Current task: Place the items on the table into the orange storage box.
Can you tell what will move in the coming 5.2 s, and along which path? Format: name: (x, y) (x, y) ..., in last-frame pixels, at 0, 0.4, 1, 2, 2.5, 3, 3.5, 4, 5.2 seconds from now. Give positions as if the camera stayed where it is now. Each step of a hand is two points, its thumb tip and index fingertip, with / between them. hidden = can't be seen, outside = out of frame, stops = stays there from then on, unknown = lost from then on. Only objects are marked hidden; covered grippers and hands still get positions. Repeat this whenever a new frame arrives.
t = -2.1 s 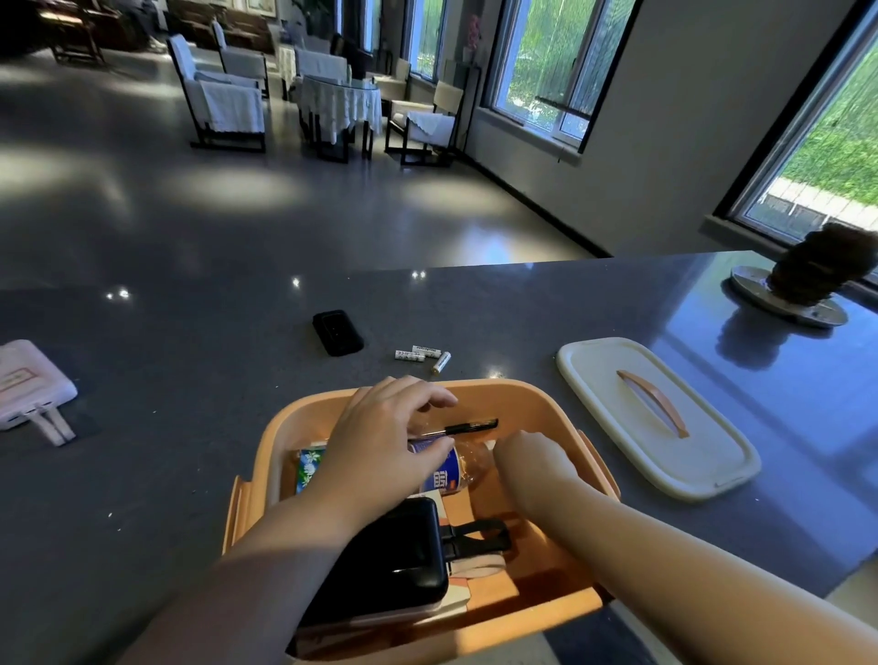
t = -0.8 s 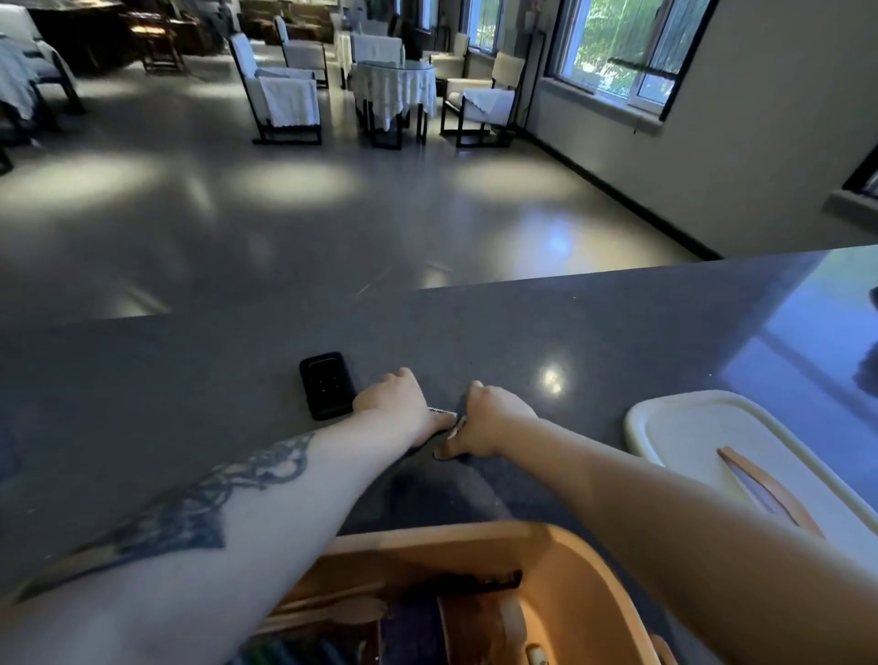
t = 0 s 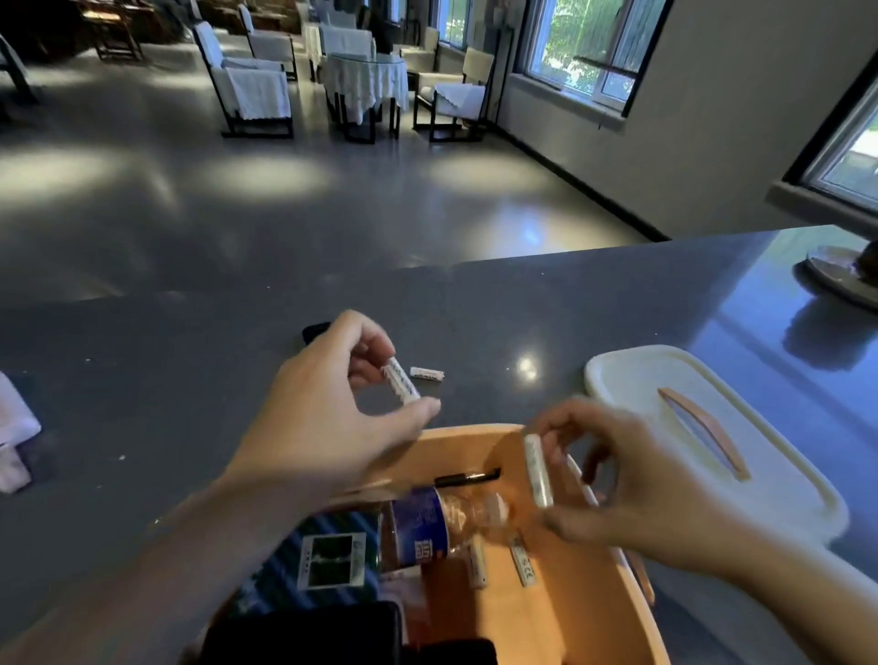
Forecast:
white battery: (401, 383) (418, 456) (464, 487) (484, 540) (492, 562) stops
white battery: (538, 470) (521, 511) (504, 551) stops
white battery: (427, 374) (427, 374) (427, 374) (427, 374) (427, 374) (427, 374) (417, 368) (405, 335) hidden
small black device with rounded corners: (316, 333) (316, 333) (316, 333) (316, 333) (316, 333) (316, 333) (316, 333) (340, 343) (326, 518)
left hand: (442, 410)/(393, 362) (452, 507)/(407, 446) (484, 571)/(464, 475) (427, 471)/(435, 437) (420, 466)/(427, 437) (385, 424)/(387, 428) (386, 428)/(385, 426) (360, 368)/(330, 315) (397, 611)/(337, 410)
right hand: (537, 526)/(527, 446) (520, 530)/(517, 529) (492, 500)/(494, 499) (511, 528)/(511, 527) (503, 524)/(498, 497) (439, 370)/(435, 355) (418, 368)/(426, 370) (404, 336)/(419, 342) (512, 510)/(509, 491)

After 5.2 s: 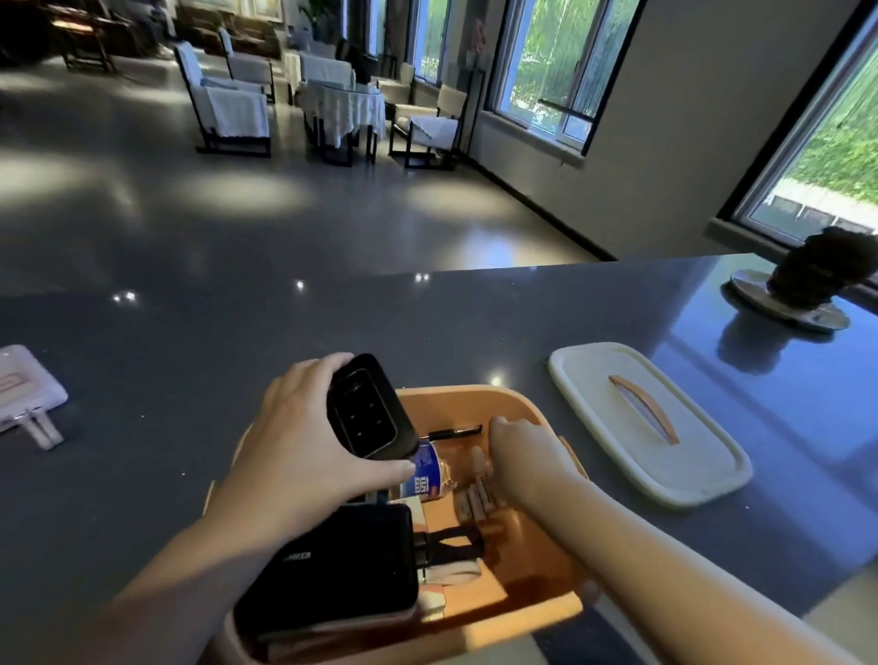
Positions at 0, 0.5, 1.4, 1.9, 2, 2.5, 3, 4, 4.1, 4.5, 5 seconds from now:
orange storage box: (409, 528) (409, 528) (409, 528) (409, 528) (409, 528) (420, 496) (353, 485) (250, 502) stops
small black device with rounded corners: (369, 409) (371, 431) (516, 536) (492, 572) stops
pink power bank with strap: (23, 385) (23, 385) (23, 385) (23, 385) (23, 385) (23, 385) (23, 385) outside outside outside (33, 378)
left hand: (416, 478)/(365, 351) (419, 510)/(374, 359) (375, 497)/(367, 431) (378, 490)/(376, 427) (371, 495)/(369, 433) (308, 529)/(291, 470) (105, 537)/(84, 495) outside outside outside outside
right hand: (490, 454)/(488, 440) (480, 444)/(482, 433) (491, 509)/(474, 492) (473, 520)/(459, 509) (483, 481)/(469, 463) (543, 501)/(560, 435) (411, 476)/(445, 413) outside outside outside/(34, 395) (7, 460)/(56, 344)

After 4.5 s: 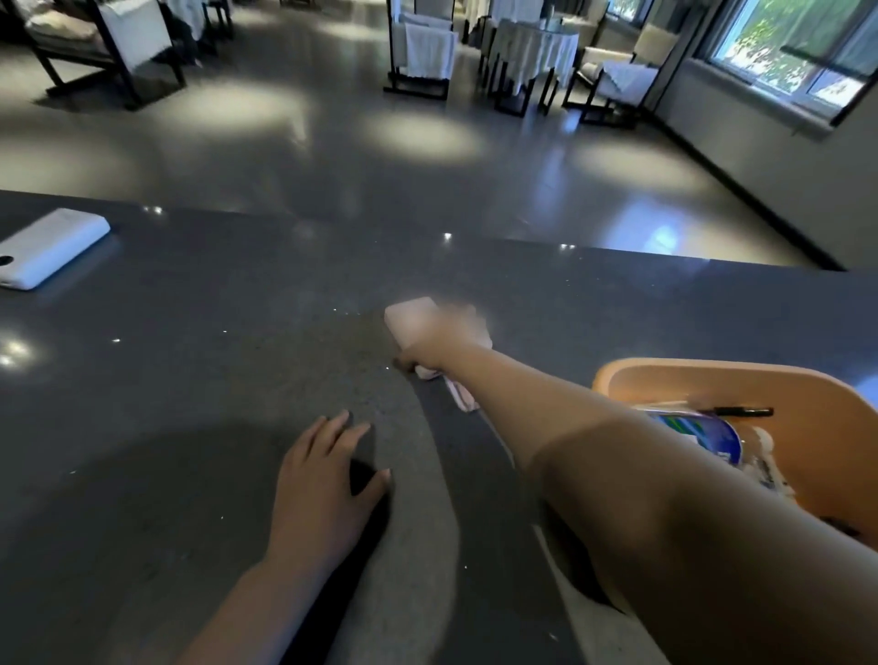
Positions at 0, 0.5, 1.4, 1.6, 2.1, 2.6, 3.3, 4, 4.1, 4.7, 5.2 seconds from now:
orange storage box: (761, 446) (761, 446) (761, 446) (761, 446) (761, 446) (761, 446) (737, 490) (448, 481) (402, 481) (321, 434) (350, 414)
pink power bank with strap: (423, 330) (591, 323) (727, 497) (714, 508) (703, 499) (684, 494) (466, 440) stops
left hand: (386, 470)/(366, 422) (591, 426)/(615, 387) (758, 463)/(773, 432) (753, 463)/(765, 434) (752, 470)/(757, 438) (758, 472)/(761, 438) (647, 474)/(639, 412) (292, 524)/(253, 472) (196, 534)/(162, 477) outside outside
right hand: (404, 362)/(449, 323) (697, 416)/(694, 312) outside/(788, 478) (845, 516)/(767, 500) (823, 470)/(799, 447) (762, 490)/(782, 425) outside (609, 448)/(625, 394) (567, 440)/(573, 390) (418, 410)/(440, 371) outside

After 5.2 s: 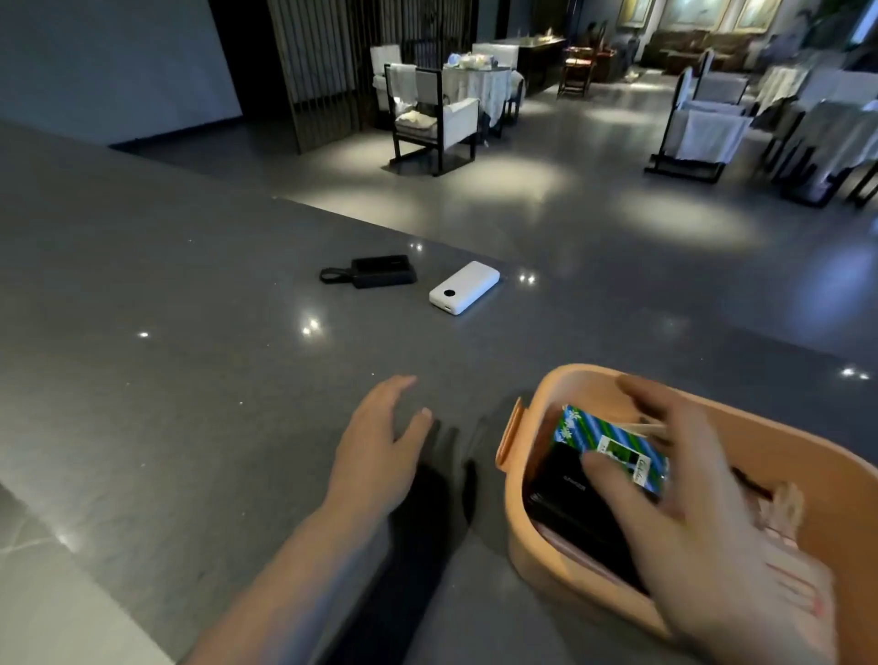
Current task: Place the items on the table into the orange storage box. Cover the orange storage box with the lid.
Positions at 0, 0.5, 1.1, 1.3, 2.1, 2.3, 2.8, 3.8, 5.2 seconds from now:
white power bank: (464, 287) (464, 287) (464, 280) (463, 287) (433, 311) (481, 285) (802, 474) (799, 579) (822, 583)
black power bank with loop cable: (383, 270) (383, 270) (388, 270) (390, 272) (382, 313) (415, 288) (617, 375) (692, 410) (693, 492)
left hand: (424, 408)/(416, 375) (353, 317)/(355, 296) (389, 280)/(382, 258) (391, 287)/(378, 264) (378, 333)/(369, 300) (410, 315)/(402, 263) (625, 445)/(609, 342) (706, 482)/(711, 375) (788, 506)/(803, 475)
right hand: (580, 465)/(613, 387) (387, 317)/(422, 301) (435, 288)/(488, 285) (438, 299)/(488, 293) (407, 328)/(457, 321) (446, 310)/(514, 298) (737, 517)/(871, 487) (772, 527)/(846, 556) (814, 544)/(808, 490)

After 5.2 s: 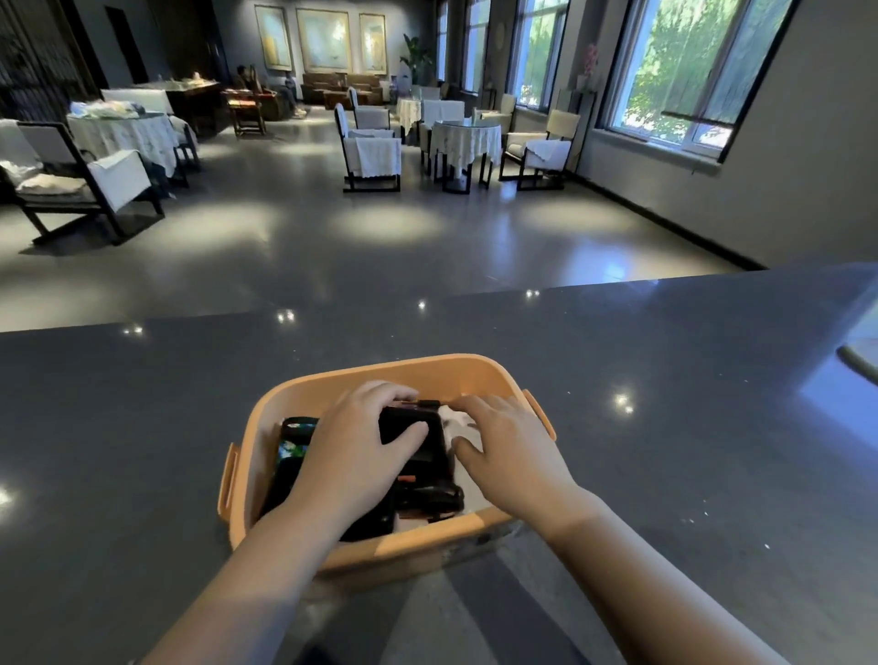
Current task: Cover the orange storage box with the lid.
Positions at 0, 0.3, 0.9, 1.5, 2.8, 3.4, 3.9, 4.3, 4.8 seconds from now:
white lid with orange handle: (861, 357) (861, 357) (861, 357) (861, 357) outside (784, 582) (656, 616) (500, 494) (403, 457)
black power bank with loop cable: (401, 439) (383, 427) (383, 427) (383, 427) (383, 427) (383, 427) (383, 427) hidden hidden
left hand: (423, 417)/(425, 391) (528, 444)/(533, 416) outside outside outside outside outside outside/(412, 619) (306, 524)/(288, 479)
right hand: (456, 429)/(445, 397) (583, 459)/(582, 419) outside outside outside outside outside/(763, 655) (514, 487)/(493, 470) (396, 422)/(386, 410)

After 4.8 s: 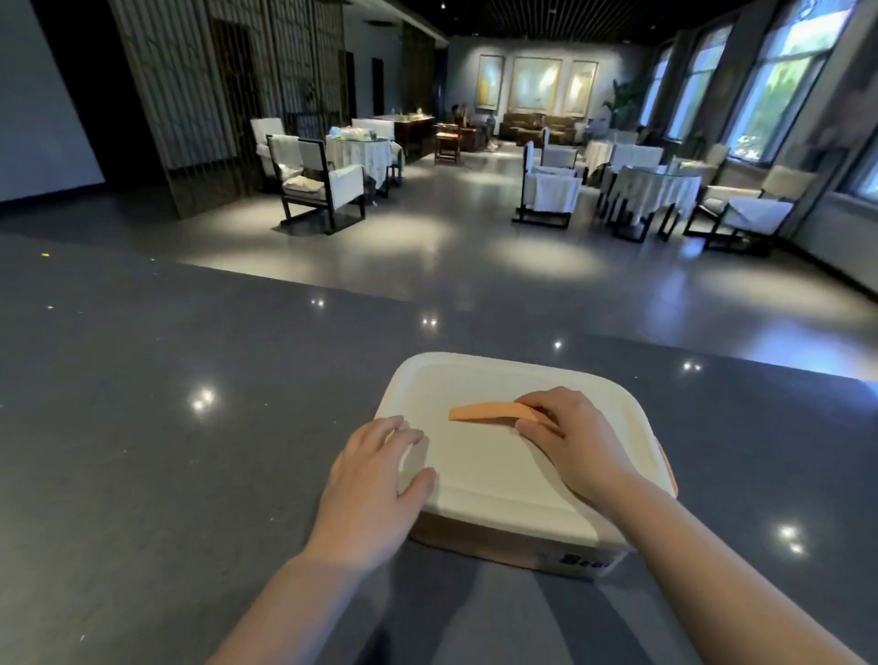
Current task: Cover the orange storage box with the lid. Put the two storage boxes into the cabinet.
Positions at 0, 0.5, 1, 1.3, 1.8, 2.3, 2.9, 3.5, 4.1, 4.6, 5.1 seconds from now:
orange storage box: (514, 528) (514, 528) (514, 528) (514, 528) (514, 528) (514, 528) (514, 528) (514, 528) (510, 539) (498, 535) (544, 585)
white lid with orange handle: (519, 446) (509, 431) (515, 431) (520, 429) (526, 427) (526, 427) (526, 427) (526, 427) (535, 428) (535, 435) (624, 490)
left hand: (431, 463)/(426, 426) (517, 442)/(517, 402) (612, 450)/(606, 416) (610, 453)/(606, 418) (611, 447)/(610, 418) (408, 423)/(377, 402) (403, 425)/(402, 399) (405, 419)/(398, 388) (443, 410)/(415, 377) (423, 396)/(403, 384) (539, 403)/(529, 377)
right hand: (520, 417)/(513, 405) (535, 438)/(543, 400) (617, 461)/(633, 456) (621, 460)/(640, 443) (619, 459)/(633, 432) (436, 428)/(429, 394) (431, 430)/(426, 396) (429, 428)/(423, 399) (612, 445)/(620, 419) (621, 438)/(641, 424) (774, 583)/(823, 571)

